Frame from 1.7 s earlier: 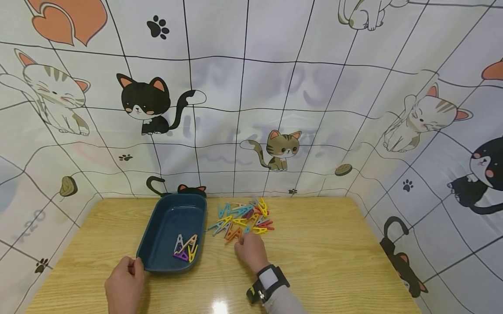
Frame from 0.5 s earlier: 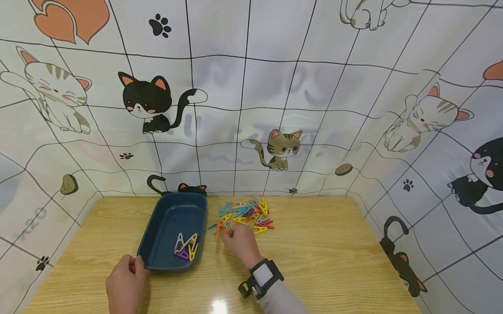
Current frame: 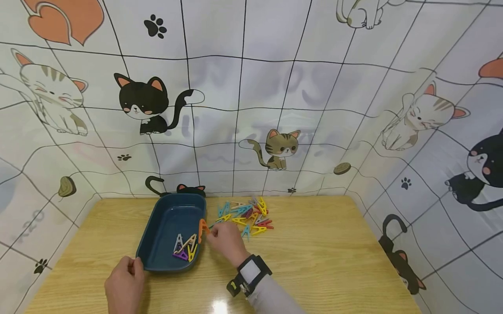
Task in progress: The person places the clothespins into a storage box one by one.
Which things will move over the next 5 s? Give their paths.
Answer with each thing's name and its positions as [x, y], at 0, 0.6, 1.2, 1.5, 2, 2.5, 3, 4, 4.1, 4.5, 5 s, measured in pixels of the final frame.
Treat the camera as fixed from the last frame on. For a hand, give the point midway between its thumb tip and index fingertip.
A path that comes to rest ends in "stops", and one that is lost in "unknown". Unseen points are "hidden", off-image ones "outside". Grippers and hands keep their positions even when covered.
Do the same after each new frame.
dark orange clothespin: [203, 229] [193, 231] [194, 245] stops
right hand: [218, 238] [205, 239] [208, 238] [215, 236] [227, 234] [238, 231] [246, 234] [251, 240] [252, 241] stops

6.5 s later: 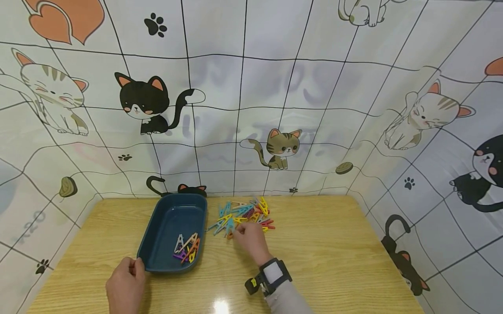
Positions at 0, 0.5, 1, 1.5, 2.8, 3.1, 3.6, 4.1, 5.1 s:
light blue clothespin: [230, 226] [217, 226] [201, 230] [195, 231] [186, 247] stops
right hand: [238, 234] [225, 234] [211, 240] [204, 239] [230, 235] [240, 234] [248, 233] [253, 231] [256, 232]

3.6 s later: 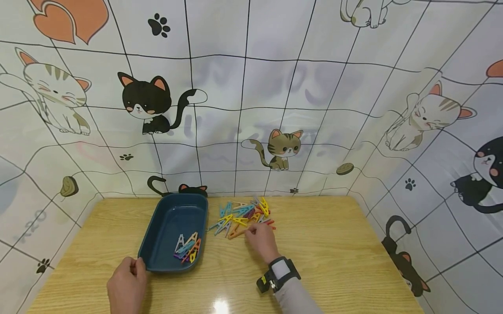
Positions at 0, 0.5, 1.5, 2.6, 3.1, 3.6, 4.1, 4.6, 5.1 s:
amber yellow clothespin: [255, 219] [255, 219] [254, 220] [248, 223] [240, 224] [229, 225] [211, 224] [199, 227] [192, 232]
right hand: [249, 233] [254, 231] [257, 232] [256, 234] [250, 235] [238, 236] [224, 238] [213, 240] [205, 240]

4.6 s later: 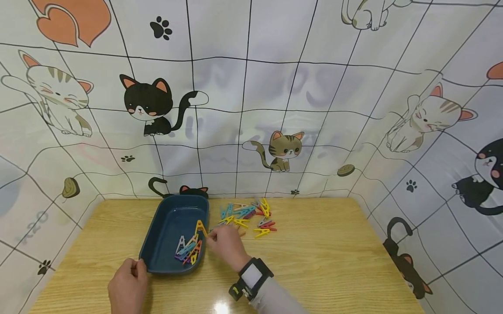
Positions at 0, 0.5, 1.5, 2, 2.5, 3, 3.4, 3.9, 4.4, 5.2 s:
amber yellow clothespin: [200, 229] [193, 234] [196, 238] stops
light orange clothespin: [242, 234] [242, 234] [242, 234] [242, 234] [242, 234] [242, 234] [236, 233] [237, 233] [236, 231] [219, 224]
right hand: [214, 242] [206, 242] [210, 244] [225, 239] [241, 233] [246, 232] [247, 234] [246, 236] [244, 235] [227, 229]

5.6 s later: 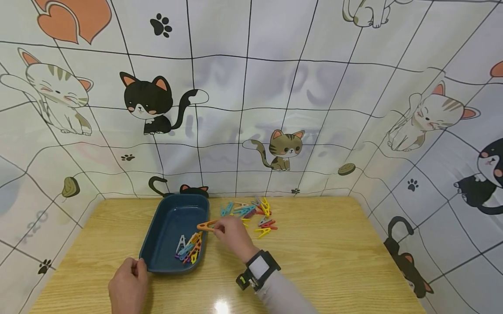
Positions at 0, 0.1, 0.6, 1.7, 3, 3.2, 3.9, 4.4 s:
light orange clothespin: [207, 226] [204, 228] [197, 232] [187, 230] stops
right hand: [216, 231] [214, 232] [207, 236] [216, 235] [257, 233] [260, 236] [265, 239] [266, 240]

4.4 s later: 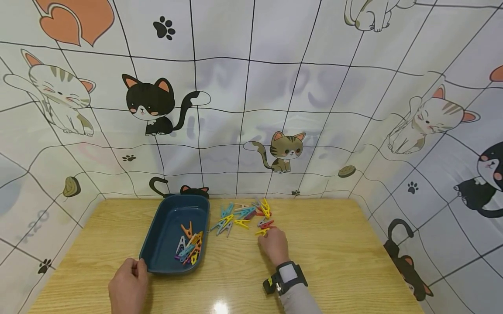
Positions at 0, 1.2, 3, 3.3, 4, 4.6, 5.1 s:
bright yellow clothespin: [263, 232] [229, 226] [198, 229] [197, 233] [198, 231] [196, 226] [196, 226]
right hand: [266, 242] [236, 238] [207, 236] [207, 235] [210, 236] [218, 233] [225, 229]

